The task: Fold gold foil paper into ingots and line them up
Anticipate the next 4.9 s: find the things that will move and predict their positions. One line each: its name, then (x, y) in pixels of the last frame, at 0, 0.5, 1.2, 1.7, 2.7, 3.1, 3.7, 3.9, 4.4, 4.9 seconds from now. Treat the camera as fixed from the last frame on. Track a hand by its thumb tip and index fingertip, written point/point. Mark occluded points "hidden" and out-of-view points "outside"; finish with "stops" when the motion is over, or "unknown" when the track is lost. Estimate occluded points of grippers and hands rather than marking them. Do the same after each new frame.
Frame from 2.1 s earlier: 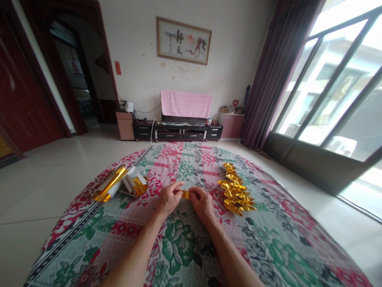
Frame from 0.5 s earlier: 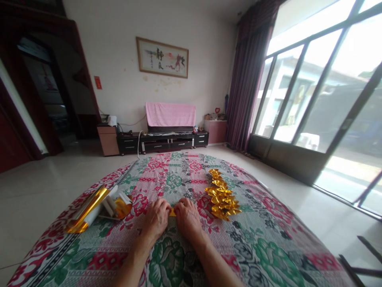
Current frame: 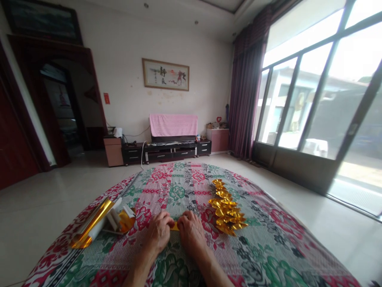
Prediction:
left hand: (165, 225)/(173, 226) (176, 222)/(174, 224) (169, 223)/(173, 225) (172, 223)/(174, 224) (172, 224)/(174, 221) (173, 222)/(173, 215) (169, 223)/(174, 224) (170, 228)/(176, 227) (171, 228)/(177, 216) (170, 229)/(178, 222)
right hand: (183, 221)/(179, 226) (182, 223)/(179, 226) (183, 221)/(179, 226) (181, 224)/(179, 225) (183, 228)/(179, 224) (184, 226)/(181, 225) (186, 224)/(181, 220) (189, 230)/(183, 222) (191, 226)/(185, 219) (188, 226)/(182, 225)

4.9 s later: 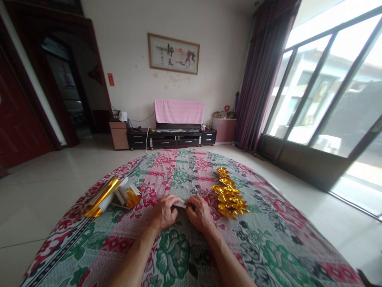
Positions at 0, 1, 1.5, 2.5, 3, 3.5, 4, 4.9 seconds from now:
left hand: (174, 208)/(181, 203) (177, 203)/(180, 205) (180, 203)/(180, 205) (172, 200)/(176, 199) (177, 203)/(180, 201) (176, 203)/(181, 205) (176, 205)/(179, 208) (177, 201)/(177, 206)

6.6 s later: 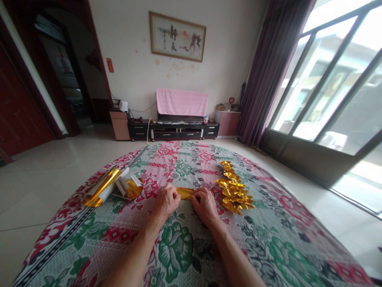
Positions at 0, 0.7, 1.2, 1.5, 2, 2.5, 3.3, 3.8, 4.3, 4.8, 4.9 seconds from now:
left hand: (177, 194)/(176, 198) (177, 195)/(176, 200) (178, 194)/(175, 200) (178, 194)/(175, 199) (179, 194)/(174, 199) (178, 194)/(174, 198) (179, 195)/(174, 199) (178, 195)/(172, 200) (178, 194)/(175, 194) (171, 192)/(173, 192) (172, 190)/(173, 190)

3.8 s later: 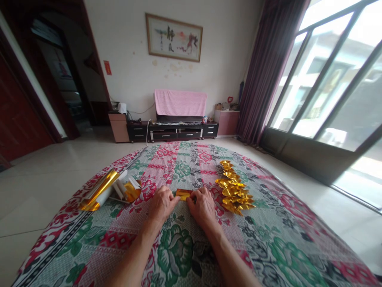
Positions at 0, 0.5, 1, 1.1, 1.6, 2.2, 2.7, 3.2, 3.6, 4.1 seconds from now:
small gold foil sheet: (184, 195) (184, 195) (183, 195) (183, 195) (184, 195) (183, 195) (184, 195) (185, 196) (186, 192) (181, 186)
left hand: (177, 196)/(171, 202) (177, 196)/(174, 196) (170, 193)/(172, 194) (170, 192)/(172, 192) (181, 196)/(176, 187) (173, 196)/(174, 190) (170, 195)/(175, 189) (177, 196)/(180, 195) (173, 191)/(177, 191) (169, 190)/(172, 186)
right hand: (190, 197)/(191, 200) (193, 195)/(191, 199) (190, 197)/(192, 200) (189, 197)/(192, 200) (190, 197)/(193, 200) (197, 197)/(193, 198) (197, 196)/(193, 197) (195, 196)/(192, 196) (201, 193)/(198, 186) (198, 184)/(196, 183)

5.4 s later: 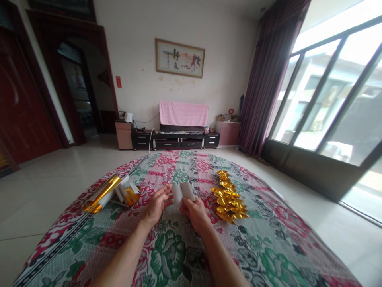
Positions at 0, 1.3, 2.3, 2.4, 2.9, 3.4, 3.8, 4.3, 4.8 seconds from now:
small gold foil sheet: (183, 194) (178, 199) (179, 199) (179, 199) (178, 199) (178, 200) (179, 205) (181, 203) (180, 207)
left hand: (169, 194)/(172, 186) (178, 195)/(177, 197) (178, 196)/(178, 197) (179, 196)/(179, 197) (178, 197)/(179, 197) (178, 195)/(179, 197) (179, 199)/(176, 204) (180, 201)/(180, 192) (177, 202)/(181, 196)

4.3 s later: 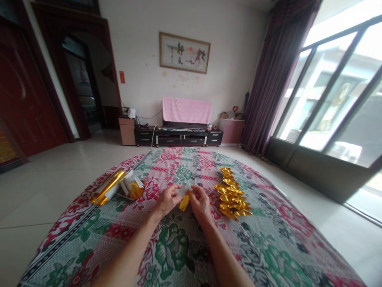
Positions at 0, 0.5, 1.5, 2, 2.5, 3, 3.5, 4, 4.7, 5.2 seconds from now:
small gold foil sheet: (184, 199) (183, 202) (182, 203) (184, 201) (181, 201) (180, 202) (180, 203) stops
left hand: (183, 197)/(184, 188) (181, 198)/(184, 192) (180, 197)/(182, 199) (181, 198)/(182, 199) (181, 201)/(181, 198) (176, 206)/(181, 198) (174, 207)/(181, 198) (175, 207)/(182, 199) (173, 201)/(178, 202) (173, 202)/(178, 204)
right hand: (190, 192)/(191, 187) (191, 198)/(189, 193) (189, 199)/(186, 200) (189, 199)/(187, 200) (188, 200)/(186, 199) (189, 200)/(186, 199) (190, 201)/(187, 200) (190, 201)/(186, 200) (190, 200)/(186, 201) (185, 208)/(180, 206)

